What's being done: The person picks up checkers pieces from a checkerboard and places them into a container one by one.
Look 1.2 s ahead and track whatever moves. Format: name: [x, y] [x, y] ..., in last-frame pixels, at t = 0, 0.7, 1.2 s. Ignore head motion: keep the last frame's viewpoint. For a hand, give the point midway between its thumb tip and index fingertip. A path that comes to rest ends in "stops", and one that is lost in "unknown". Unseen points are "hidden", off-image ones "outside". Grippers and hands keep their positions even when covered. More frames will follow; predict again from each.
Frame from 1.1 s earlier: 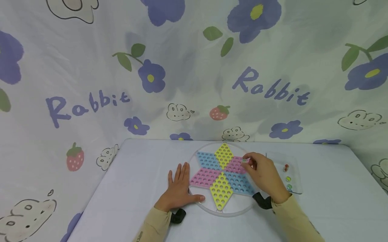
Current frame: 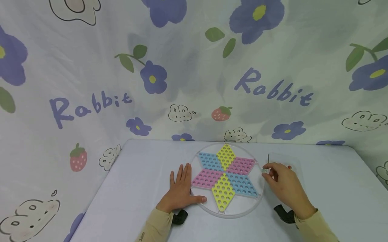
small glass checkers marble: [266, 171] [274, 177] [275, 178]
right hand: [259, 173] [268, 178] [267, 179]

